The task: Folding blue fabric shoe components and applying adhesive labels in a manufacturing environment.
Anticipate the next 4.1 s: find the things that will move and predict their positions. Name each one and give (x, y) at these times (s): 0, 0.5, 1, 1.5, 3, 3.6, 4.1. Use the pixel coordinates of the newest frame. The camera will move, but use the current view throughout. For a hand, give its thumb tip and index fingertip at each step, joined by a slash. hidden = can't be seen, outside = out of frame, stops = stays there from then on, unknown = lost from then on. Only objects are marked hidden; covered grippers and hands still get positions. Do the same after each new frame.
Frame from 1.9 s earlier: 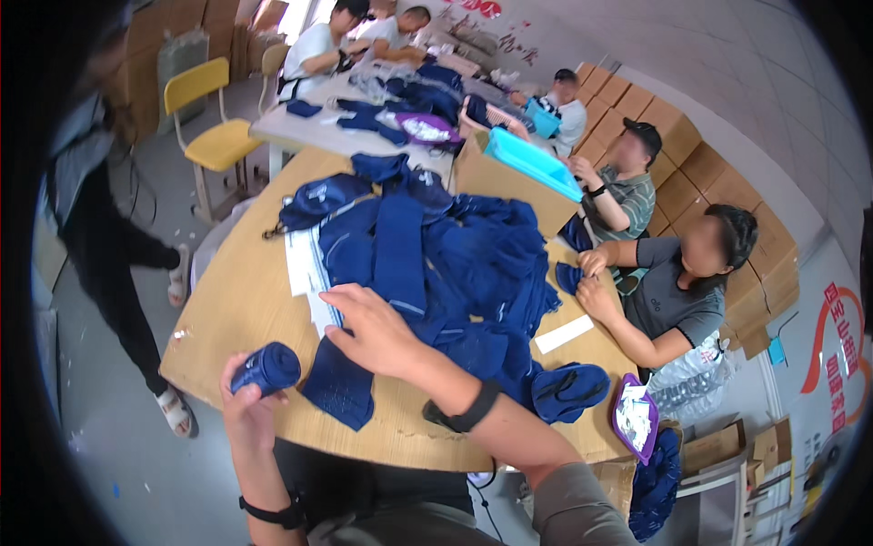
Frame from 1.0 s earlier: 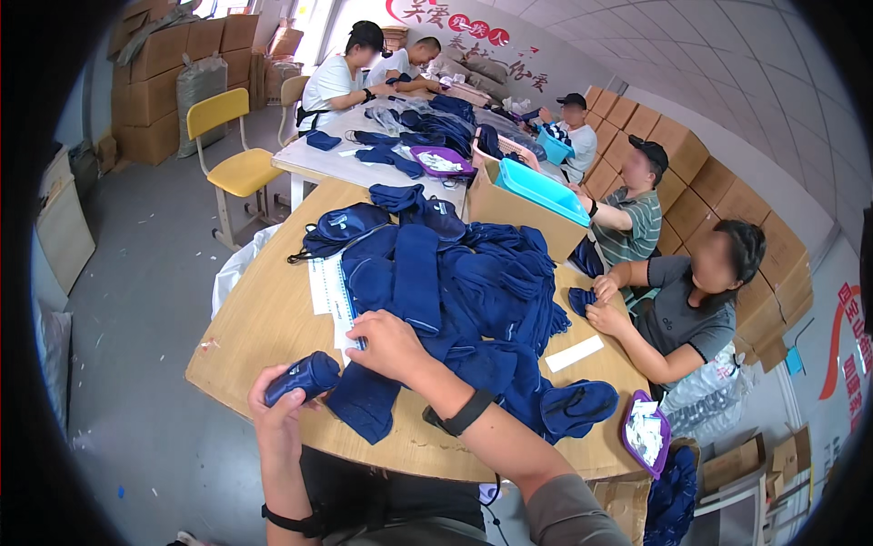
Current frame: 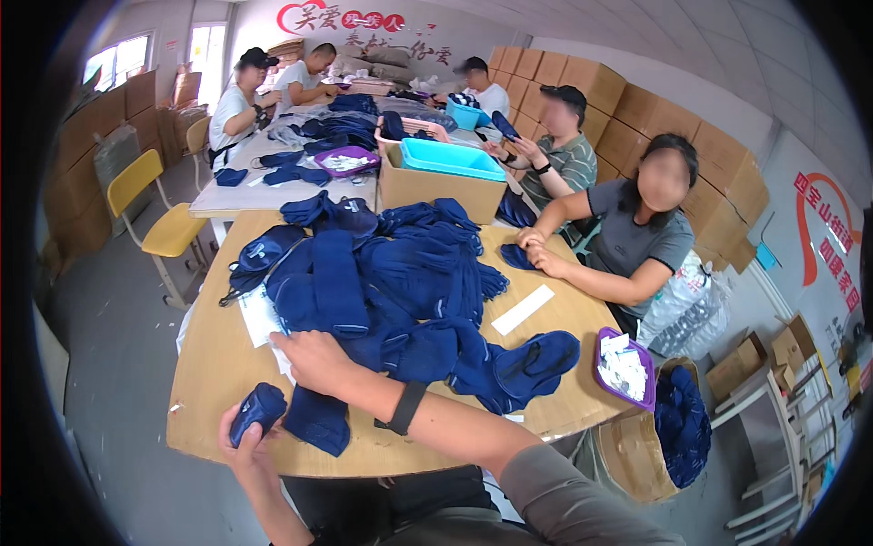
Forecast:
rolled navy fabric bundle: (258, 411) (258, 415) (261, 415) (268, 421) (309, 514) (365, 509) (373, 513)
white paper label strip: (280, 341) (275, 328) (282, 328) (291, 352) (307, 474) (379, 481) (352, 471)
left hand: (255, 425)/(238, 399) (253, 426)/(235, 401) (258, 427)/(239, 404) (273, 435)/(251, 410) (335, 516)/(313, 493) (381, 514)/(366, 491) (387, 522)/(371, 496)
right hand: (299, 362)/(281, 337) (295, 353)/(277, 308) (287, 345)/(280, 297) (289, 353)/(282, 309) (330, 488)/(302, 459) (372, 476)/(347, 452) (361, 445)/(347, 429)

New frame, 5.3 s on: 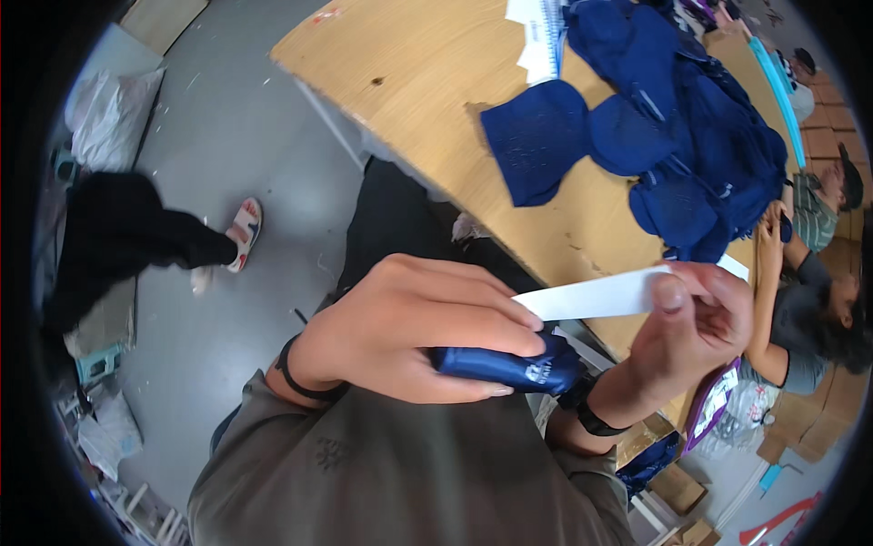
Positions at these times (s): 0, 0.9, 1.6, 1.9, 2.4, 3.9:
rolled navy fabric bundle: (507, 366) (462, 332) (433, 270) (461, 261) (450, 274) (490, 266)
white paper label strip: (587, 298) (537, 259) (451, 192) (493, 162) (472, 198) (518, 137)
left hand: (502, 381)/(533, 341) (460, 355)/(477, 308) (441, 330)/(428, 240) (457, 310)/(441, 221) (450, 321)/(446, 246) (486, 307)/(499, 229)
right hand: (657, 287)/(698, 273) (632, 271)/(655, 239) (545, 295)/(549, 237) (454, 323)/(472, 261) (467, 293)/(473, 255) (484, 305)/(503, 239)

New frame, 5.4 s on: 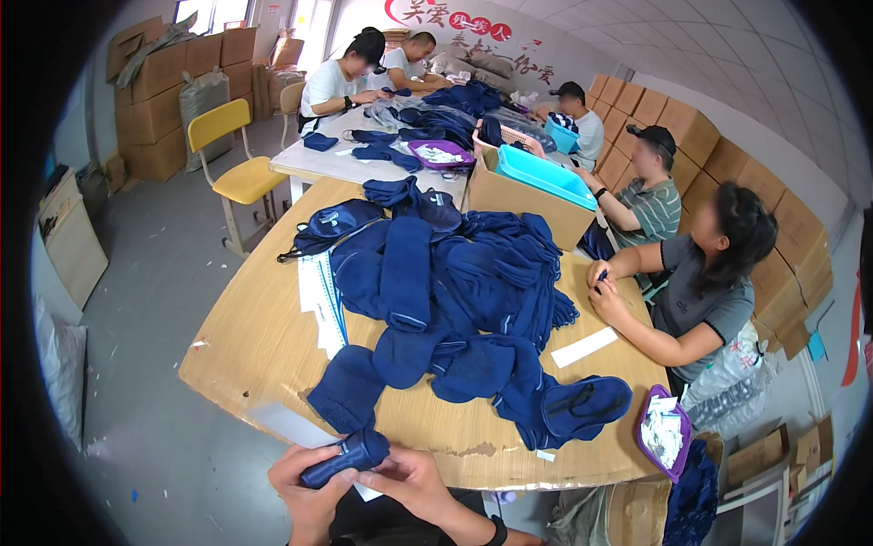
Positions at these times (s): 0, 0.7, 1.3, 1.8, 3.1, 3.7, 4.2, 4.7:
rolled navy fabric bundle: (344, 459) (355, 431) (356, 422) (349, 411) (359, 417) (352, 410) (361, 416) (354, 423)
white paper label strip: (308, 434) (359, 464) (338, 443) (343, 429) (331, 405) (333, 416) (335, 429) (327, 429)
left hand: (351, 475)/(332, 454) (357, 441)/(345, 425) (358, 433)/(345, 416) (352, 420)/(344, 407) (339, 410)/(338, 407) (339, 427)/(332, 401) (346, 433)/(332, 409) (334, 434)/(322, 404)
right hand: (360, 478)/(355, 465) (371, 457)/(360, 441) (369, 465)/(368, 426) (369, 443)/(391, 393) (361, 423)/(363, 386) (361, 416)/(363, 388) (364, 428)/(362, 405) (359, 432)/(356, 409)

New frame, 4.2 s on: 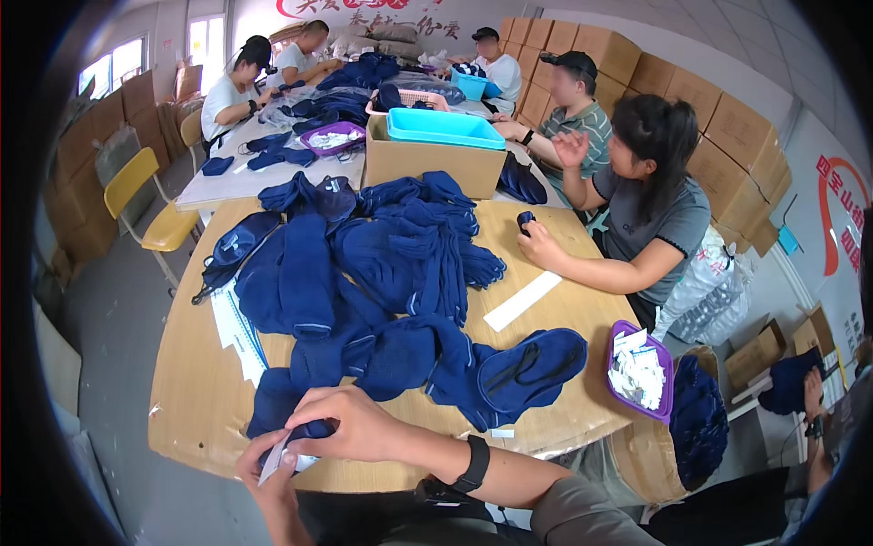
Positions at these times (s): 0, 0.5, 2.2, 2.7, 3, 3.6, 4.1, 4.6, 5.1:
rolled navy fabric bundle: (300, 435) (294, 445) (305, 457) (306, 452) (306, 453) (304, 446) (309, 452) (304, 431) (304, 443)
white paper label strip: (280, 455) (272, 457) (295, 464) (299, 460) (303, 470) (305, 449) (302, 437) (301, 406) (294, 411)
left hand: (293, 455)/(276, 434) (282, 460)/(267, 431) (297, 460)/(286, 448) (304, 458)/(288, 442) (299, 452)/(289, 443) (302, 451)/(290, 436) (302, 452)/(290, 442) (303, 434)/(287, 417) (300, 442)/(289, 429)
right hand: (301, 449)/(295, 425) (296, 454)/(287, 432) (305, 462)/(294, 437) (311, 452)/(298, 432) (313, 453)/(296, 435) (306, 439)/(296, 425) (312, 443)/(306, 432) (306, 424)/(303, 414) (306, 433)/(302, 424)

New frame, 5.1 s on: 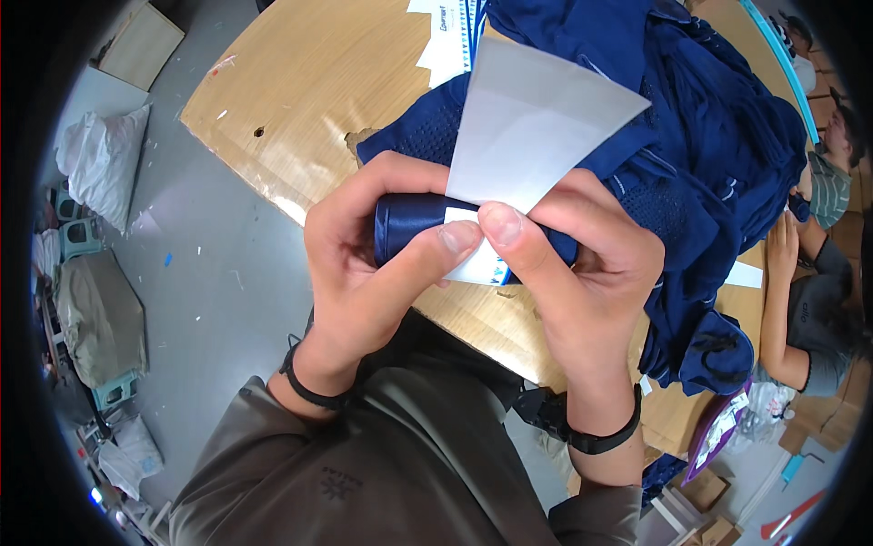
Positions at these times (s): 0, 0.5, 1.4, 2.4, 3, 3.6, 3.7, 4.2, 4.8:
rolled navy fabric bundle: (472, 238) (475, 236) (454, 248) (448, 243) (437, 245) (448, 246) (452, 247) (453, 256) (460, 258)
white paper label strip: (502, 171) (506, 169) (420, 271) (413, 257) (406, 274) (425, 254) (434, 259) (445, 259) (455, 256)
left hand: (470, 232)/(463, 194) (467, 220)/(468, 179) (439, 227)/(434, 214) (433, 229)/(431, 219) (432, 221)/(422, 218) (429, 232)/(425, 214) (431, 235)/(428, 215) (462, 291)/(436, 215) (457, 289)/(446, 219)
right hand: (492, 224)/(495, 203) (493, 220)/(502, 203) (472, 247)/(476, 215) (458, 254)/(470, 223) (447, 274)/(457, 228) (462, 268)/(469, 229) (467, 262)/(472, 225) (477, 250)/(483, 220) (477, 249)/(488, 227)

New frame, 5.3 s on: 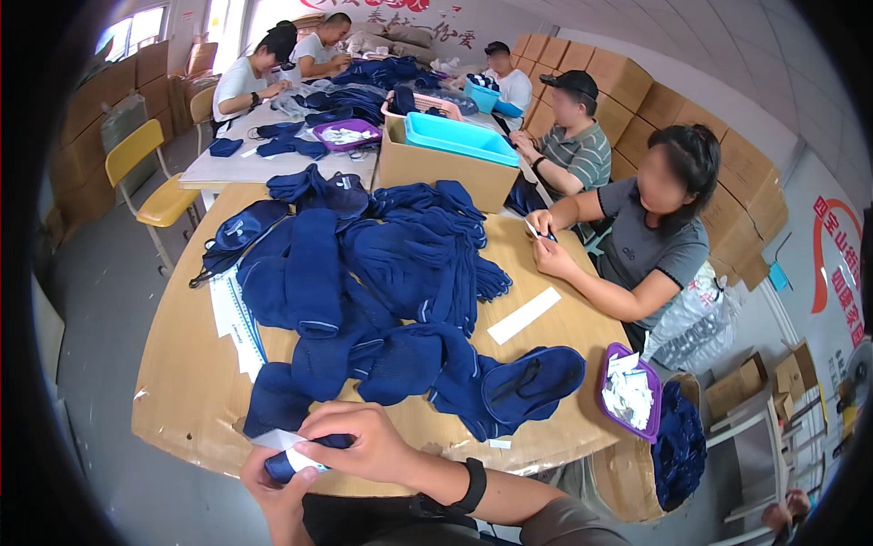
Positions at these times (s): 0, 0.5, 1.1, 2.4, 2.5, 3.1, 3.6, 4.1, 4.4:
rolled navy fabric bundle: (306, 456) (296, 459) (305, 452) (312, 446) (311, 442) (309, 439) (322, 445) (338, 468) (340, 468)
white paper label strip: (291, 449) (287, 469) (298, 457) (313, 445) (312, 441) (316, 437) (329, 442) (344, 467) (346, 467)
left hand: (307, 472)/(281, 442) (287, 462)/(273, 449) (298, 467)/(281, 439) (326, 463)/(299, 429) (324, 460)/(297, 427) (321, 444)/(309, 422) (340, 454)/(325, 427) (349, 476)/(333, 448) (351, 480)/(334, 449)
right hand: (306, 448)/(304, 438) (310, 473)/(292, 440) (306, 451)/(302, 432) (315, 441)/(304, 424) (315, 439)/(304, 422) (325, 430)/(317, 419) (345, 444)/(339, 432) (354, 466)/(347, 453) (360, 458)/(344, 454)

